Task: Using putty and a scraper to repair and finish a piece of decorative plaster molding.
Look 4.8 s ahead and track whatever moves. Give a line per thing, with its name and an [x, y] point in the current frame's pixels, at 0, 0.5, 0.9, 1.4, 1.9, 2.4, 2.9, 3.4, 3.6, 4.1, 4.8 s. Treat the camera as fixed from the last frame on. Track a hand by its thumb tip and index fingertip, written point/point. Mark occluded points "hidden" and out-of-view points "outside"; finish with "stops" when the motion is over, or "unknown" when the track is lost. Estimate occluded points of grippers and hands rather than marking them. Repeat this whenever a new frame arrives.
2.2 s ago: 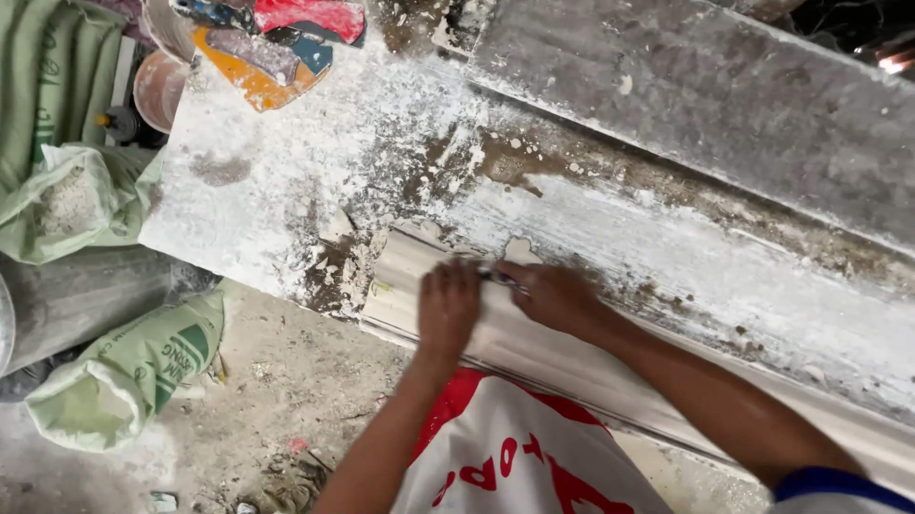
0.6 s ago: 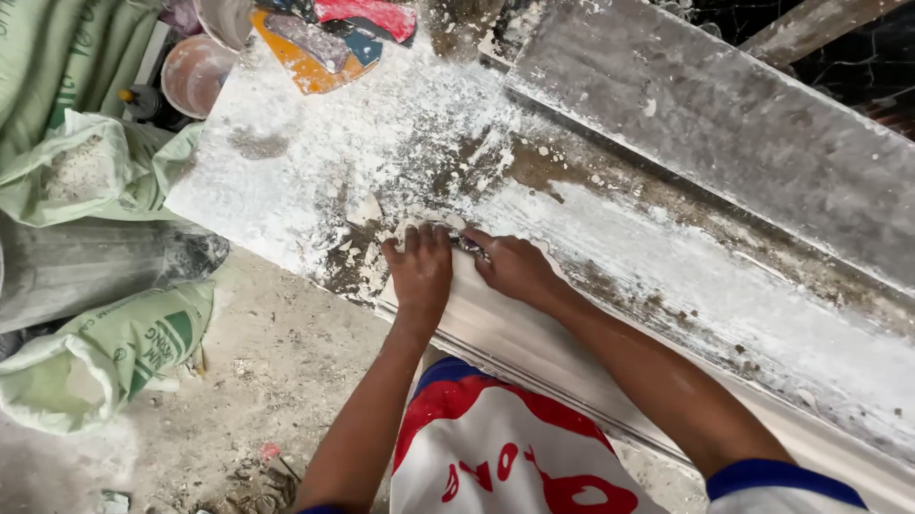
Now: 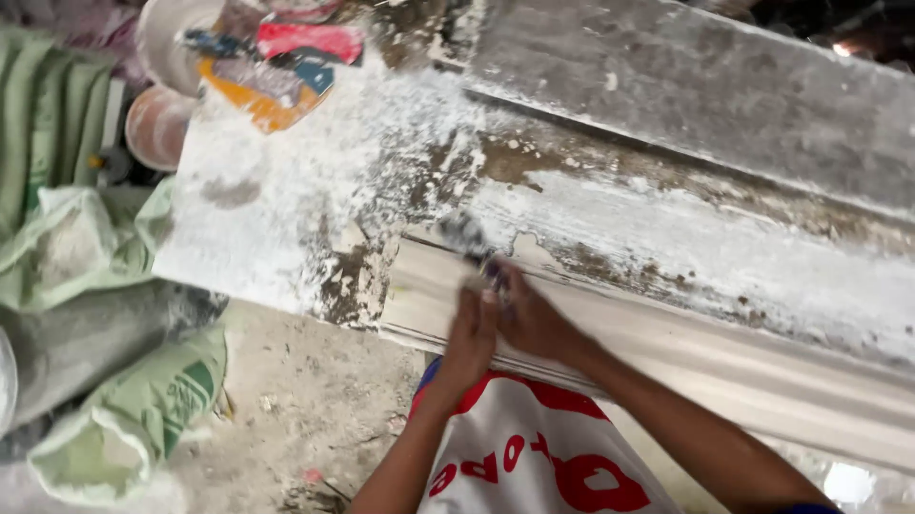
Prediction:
small metal putty scraper: [475, 248] [502, 291] [551, 305] [608, 330] [619, 322] [701, 354] [808, 391] [912, 410] outside outside outside
left hand: [483, 287]/[468, 269] [453, 289]/[481, 278] [518, 286]/[536, 286] [574, 311]/[596, 310] [590, 309]/[616, 306] [674, 345]/[687, 336] [779, 379]/[783, 372] [877, 400]/[884, 393] [909, 408]/outside [908, 407]/outside [913, 419]/outside
right hand: [491, 305]/[500, 252] [653, 359]/[688, 351] [657, 369]/[687, 367] [643, 375]/[680, 376] [737, 412]/[768, 409] [767, 408]/[800, 408] [774, 417]/[811, 417] [882, 459]/outside [910, 473]/outside [905, 492]/outside outside

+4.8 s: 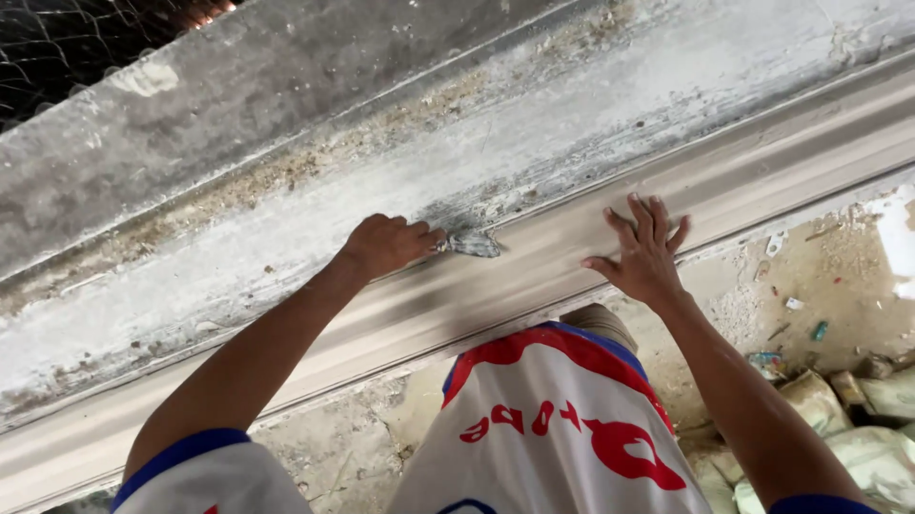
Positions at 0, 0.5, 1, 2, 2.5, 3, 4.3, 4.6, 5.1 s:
small metal putty scraper: [457, 244] [425, 257] [515, 223] [514, 229] [604, 173] [650, 148] [688, 160] [684, 173] [725, 157]
left hand: [415, 258]/[431, 236] [360, 261]/[401, 245] [486, 241]/[489, 221] [478, 248]/[484, 230] [574, 197]/[568, 186] [621, 167]/[611, 156] [671, 183]/[660, 165] [662, 190]/[654, 176] [711, 174]/[700, 161]
right hand: [586, 263]/[610, 213] [588, 259]/[613, 211] [588, 259]/[609, 210] [598, 254]/[611, 207] [612, 247]/[620, 204] [636, 241]/[639, 203] [878, 93]/[890, 66] [885, 93]/[898, 66] [899, 90]/[912, 61]

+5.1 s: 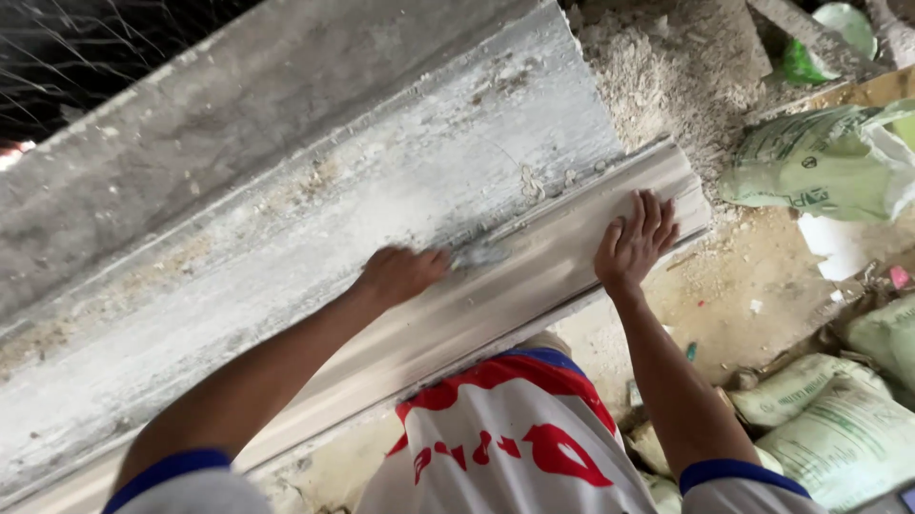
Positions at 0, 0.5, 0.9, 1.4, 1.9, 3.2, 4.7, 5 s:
small metal putty scraper: [466, 257] [499, 266] [585, 209] [584, 217] [620, 165] [669, 268] [774, 298] [748, 285]
left hand: [447, 274]/[444, 257] [483, 277]/[479, 258] [567, 222]/[554, 220] [567, 236]/[551, 225] [608, 185]/[588, 170] [563, 308]/[555, 290] [569, 248]/[556, 222] [569, 250]/[556, 225]
right hand: [620, 219]/[638, 191] [643, 214]/[662, 190] [643, 214]/[663, 187] [641, 223]/[662, 190] [634, 230]/[654, 197] [693, 324]/[679, 288] [758, 304]/[750, 282] [748, 305]/[742, 283]

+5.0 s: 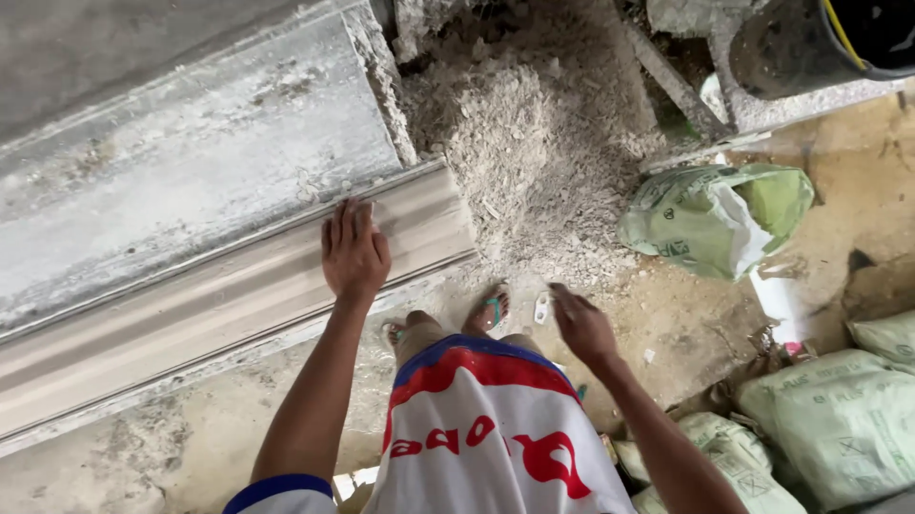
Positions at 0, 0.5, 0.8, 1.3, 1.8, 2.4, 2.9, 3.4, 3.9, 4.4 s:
small metal putty scraper: [552, 290] [554, 291] [549, 290] [547, 294] [491, 261] [528, 271] [507, 264] [486, 262] [532, 266] [521, 267]
right hand: [550, 307]/[548, 287] [553, 305]/[550, 287] [558, 315]/[558, 296] [545, 309]/[544, 288] [507, 297]/[508, 276] [535, 304]/[536, 281] [522, 298]/[525, 276] [503, 290]/[507, 268] [537, 294]/[539, 271] [536, 295]/[536, 278]

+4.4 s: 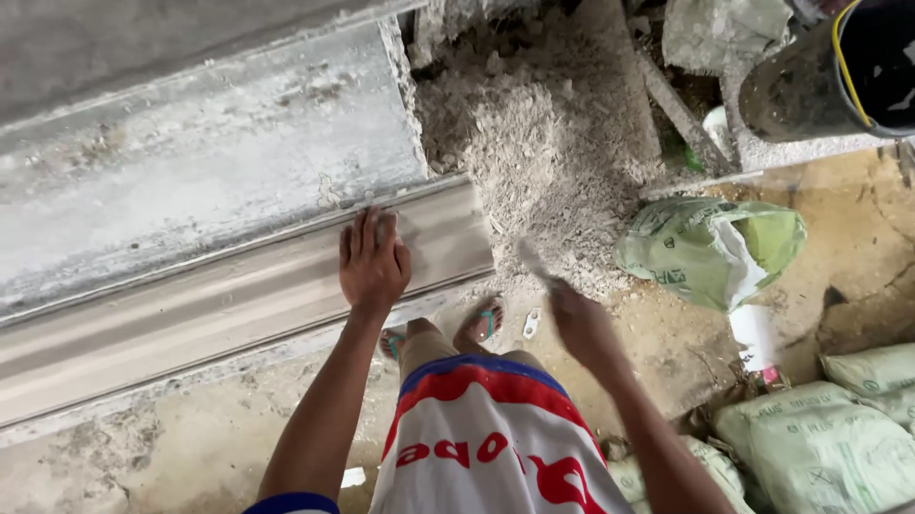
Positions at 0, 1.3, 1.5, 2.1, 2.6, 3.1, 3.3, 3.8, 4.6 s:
small metal putty scraper: [538, 267] [538, 237] [509, 232] [497, 200] [532, 153] [502, 190] [502, 231] [547, 173] [125, 472]
left hand: [395, 236]/[388, 207] [395, 237]/[388, 211] [395, 238]/[388, 213] [396, 239]/[389, 213] [394, 241]/[385, 214] [395, 243]/[386, 216] [400, 243]/[388, 218] [442, 261]/[440, 253] [134, 467]/[128, 466]
right hand: [553, 295]/[552, 278] [541, 254]/[541, 240] [532, 251]/[531, 233] [516, 223]/[513, 206] [532, 192]/[527, 190] [507, 225]/[509, 236] [515, 227]/[521, 238] [542, 212]/[548, 223] [146, 435]/[132, 420]

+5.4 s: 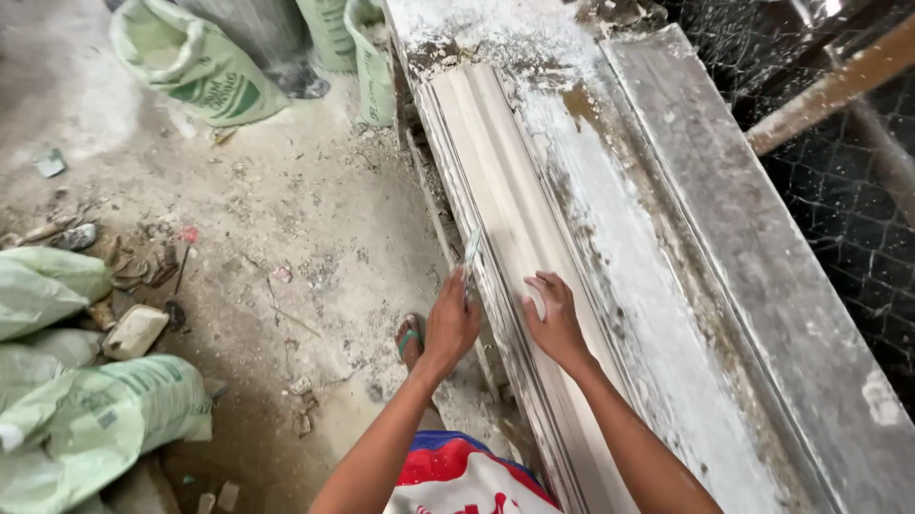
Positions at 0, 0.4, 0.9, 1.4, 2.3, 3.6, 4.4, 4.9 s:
small metal putty scraper: [469, 261] [484, 159] [481, 137] [479, 112] [474, 88] [469, 91] [475, 90] [467, 94]
left hand: [469, 316]/[460, 282] [486, 189]/[479, 167] [479, 159]/[477, 143] [476, 138]/[475, 123] [470, 116]/[470, 103] [446, 76]/[461, 92] stops
right hand: [528, 312]/[530, 293] [505, 181]/[516, 160] [503, 171]/[515, 146] [507, 169]/[517, 145] [508, 167]/[519, 146] [517, 187]/[538, 181] [492, 214]/[515, 259] [488, 216]/[509, 254]

